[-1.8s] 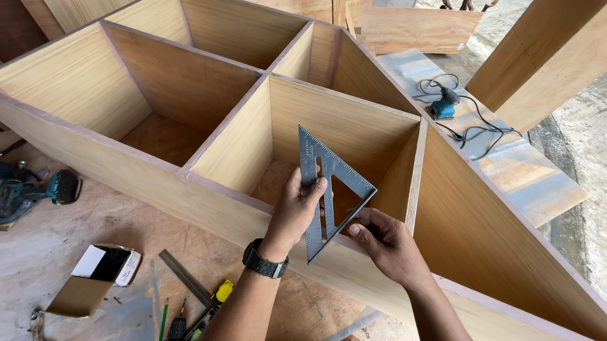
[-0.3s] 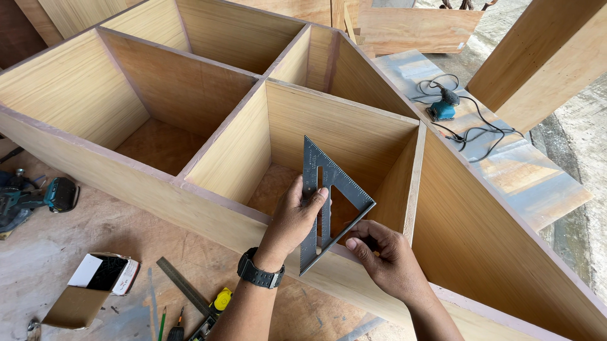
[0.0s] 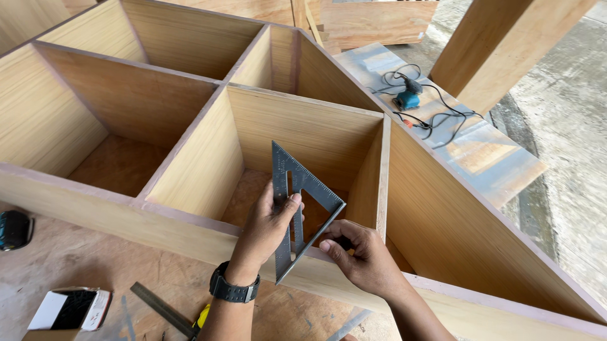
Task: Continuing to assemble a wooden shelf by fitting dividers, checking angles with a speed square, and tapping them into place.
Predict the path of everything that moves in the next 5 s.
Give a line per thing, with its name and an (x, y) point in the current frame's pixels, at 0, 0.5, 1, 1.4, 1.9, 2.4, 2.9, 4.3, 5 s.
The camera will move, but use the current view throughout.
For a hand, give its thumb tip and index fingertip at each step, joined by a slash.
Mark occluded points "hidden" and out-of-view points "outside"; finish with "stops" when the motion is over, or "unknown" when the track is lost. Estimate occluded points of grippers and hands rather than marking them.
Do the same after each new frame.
gray metal speed square: (298, 203) (296, 204) (297, 203) (298, 201) (299, 202) (330, 157) (354, 153) (357, 135) (356, 137)
left hand: (298, 201)/(299, 196) (298, 201)/(298, 198) (297, 202)/(298, 196) (298, 201)/(297, 193) (296, 201)/(298, 194) (328, 157)/(317, 150) (350, 152)/(351, 151) (350, 133)/(346, 134) (349, 134)/(346, 135)
right hand: (323, 246)/(322, 252) (323, 246)/(321, 251) (324, 246)/(322, 251) (324, 244)/(325, 253) (324, 245)/(322, 251) (394, 170)/(390, 160) (407, 138)/(404, 132) (393, 128)/(387, 119) (396, 129)/(386, 120)

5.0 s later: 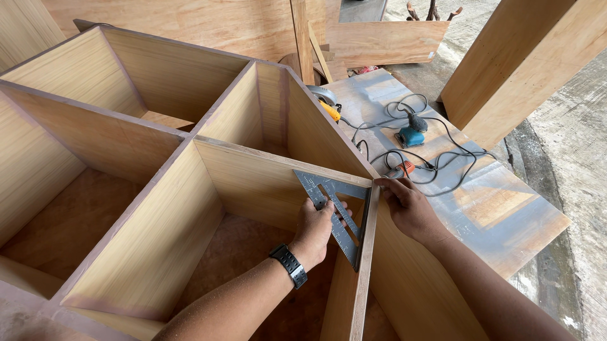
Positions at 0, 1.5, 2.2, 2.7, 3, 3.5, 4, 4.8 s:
gray metal speed square: (340, 207) (342, 205) (334, 228) outside outside outside outside outside
left hand: (331, 205)/(329, 201) (331, 205)/(328, 202) (318, 227)/(328, 226) outside outside outside outside outside
right hand: (388, 197)/(378, 185) (384, 182)/(377, 185) (292, 159)/(292, 158) outside outside outside outside outside

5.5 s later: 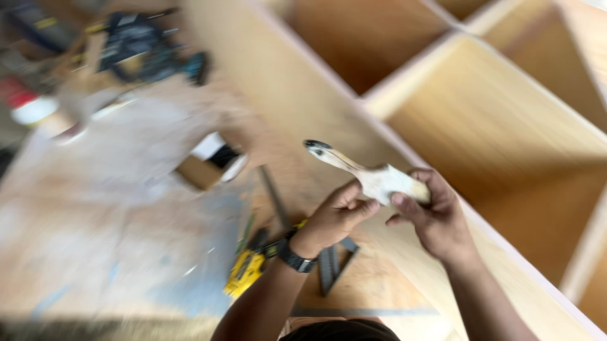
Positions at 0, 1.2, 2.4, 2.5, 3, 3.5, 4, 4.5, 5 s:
paintbrush with pale wooden handle: (377, 180) hidden hidden hidden hidden hidden hidden (553, 110) (575, 110)
left hand: (379, 209)/(386, 185) (489, 113)/(522, 91) (486, 116)/(520, 92) (485, 115)/(521, 92) (482, 112)/(521, 90) (483, 113)/(521, 91) (485, 114)/(521, 92) (486, 122)/(519, 93) (490, 121)/(521, 91)
right hand: (398, 202)/(406, 188) (508, 130)/(503, 126) (504, 131)/(502, 130) (503, 131)/(500, 130) (503, 129)/(496, 129) (507, 125)/(496, 126) (518, 120)/(502, 122) (566, 108)/(539, 113) outside/(565, 110)

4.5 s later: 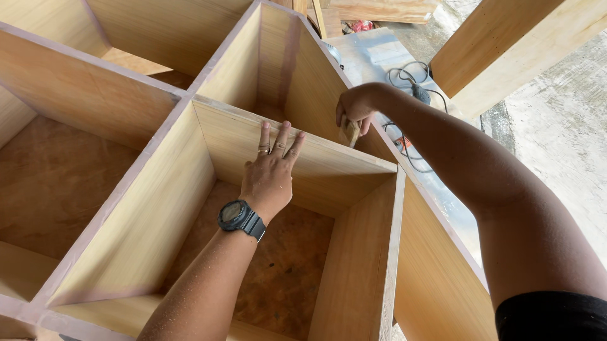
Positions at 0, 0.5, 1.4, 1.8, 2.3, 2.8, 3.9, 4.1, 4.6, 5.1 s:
gray metal speed square: hidden hidden outside outside outside outside (354, 194) (354, 193) (358, 182) (357, 183)
paintbrush with pale wooden handle: (353, 131) (368, 128) (223, 331) outside outside outside stops
left hand: (286, 183)/(302, 141) (289, 181)/(302, 139) outside outside outside outside (346, 192)/(336, 182) (344, 191)/(335, 182) (345, 178)/(336, 170) (343, 179)/(338, 172)
right hand: (357, 133)/(341, 140) (384, 124)/(358, 134) (289, 324)/(228, 315) outside outside outside (417, 204)/(416, 177) stops

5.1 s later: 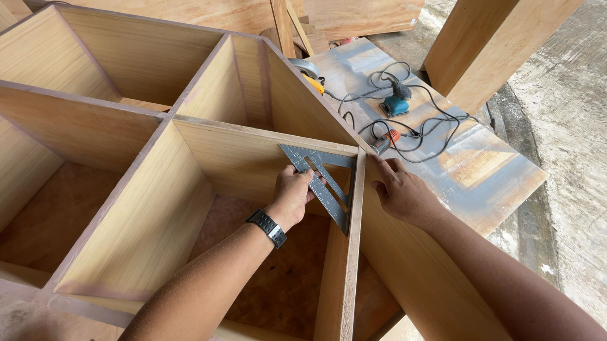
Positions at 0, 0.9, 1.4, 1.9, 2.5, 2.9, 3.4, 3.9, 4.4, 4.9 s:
gray metal speed square: (327, 178) (330, 183) (329, 180) (267, 189) (96, 316) (307, 66) hidden hidden hidden hidden
left hand: (312, 175)/(309, 170) (316, 180)/(317, 176) (317, 179)/(317, 174) (264, 189)/(257, 189) outside (268, 198)/(256, 192) (280, 158)/(290, 131) (275, 165)/(286, 132) stops
right hand: (379, 188)/(374, 163) (380, 158)/(358, 151) (374, 156)/(357, 150) (289, 227)/(278, 187) (209, 283)/(174, 283) (335, 72)/(331, 78) (303, 141)/(303, 143) (310, 150)/(311, 148) (309, 149)/(307, 147) (305, 144)/(299, 143)

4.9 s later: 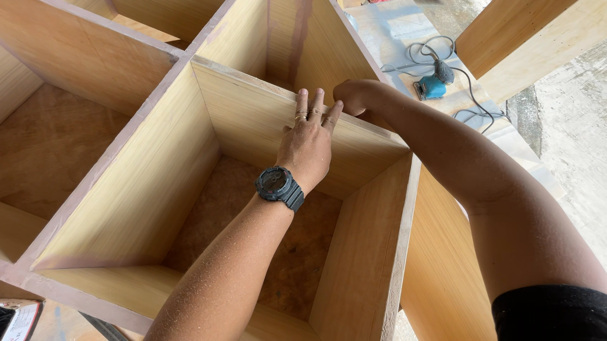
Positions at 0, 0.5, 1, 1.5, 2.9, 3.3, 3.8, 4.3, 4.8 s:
gray metal speed square: hidden hidden (341, 104) (363, 113) (404, 215) (405, 208) (405, 198) stops
left hand: (316, 150)/(338, 110) (317, 147)/(339, 109) (317, 147)/(341, 109) (317, 149)/(342, 109) (409, 201)/(406, 192) (385, 202)/(378, 207) (388, 136)/(388, 125) (399, 148)/(396, 155) (401, 142)/(411, 147)
right hand: (346, 125)/(338, 121) (341, 120)/(339, 125) (360, 103)/(363, 117) (370, 112)/(374, 122) (406, 212)/(401, 196) (411, 195)/(411, 180) (415, 190)/(421, 164) (421, 196)/(425, 168) (424, 191)/(420, 168)

